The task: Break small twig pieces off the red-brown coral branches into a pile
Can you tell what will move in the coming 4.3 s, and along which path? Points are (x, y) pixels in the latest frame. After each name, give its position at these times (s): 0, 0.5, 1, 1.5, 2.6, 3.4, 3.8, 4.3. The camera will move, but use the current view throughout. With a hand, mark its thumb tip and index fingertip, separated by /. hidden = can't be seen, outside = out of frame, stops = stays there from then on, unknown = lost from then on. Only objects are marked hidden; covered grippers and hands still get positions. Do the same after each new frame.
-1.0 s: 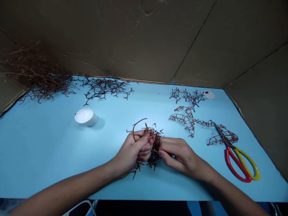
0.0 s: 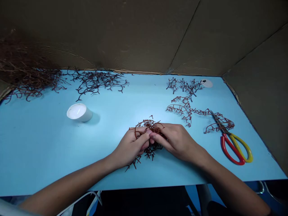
bunch of red-brown coral branches: (141, 142) (125, 139) (134, 141) (142, 142) (131, 134) (122, 131) (123, 127) (126, 127)
left hand: (155, 129)/(147, 142) (141, 126)/(131, 142) (145, 130)/(138, 143) (148, 134)/(140, 146) (141, 117)/(138, 130) (135, 113)/(129, 129) (132, 112)/(131, 126) (134, 112)/(134, 125)
right hand: (150, 134)/(155, 138) (168, 130)/(172, 138) (154, 135)/(153, 134) (151, 130)/(155, 140) (156, 131)/(150, 127) (153, 147)/(164, 158) (151, 136)/(146, 133) (149, 137)/(153, 138)

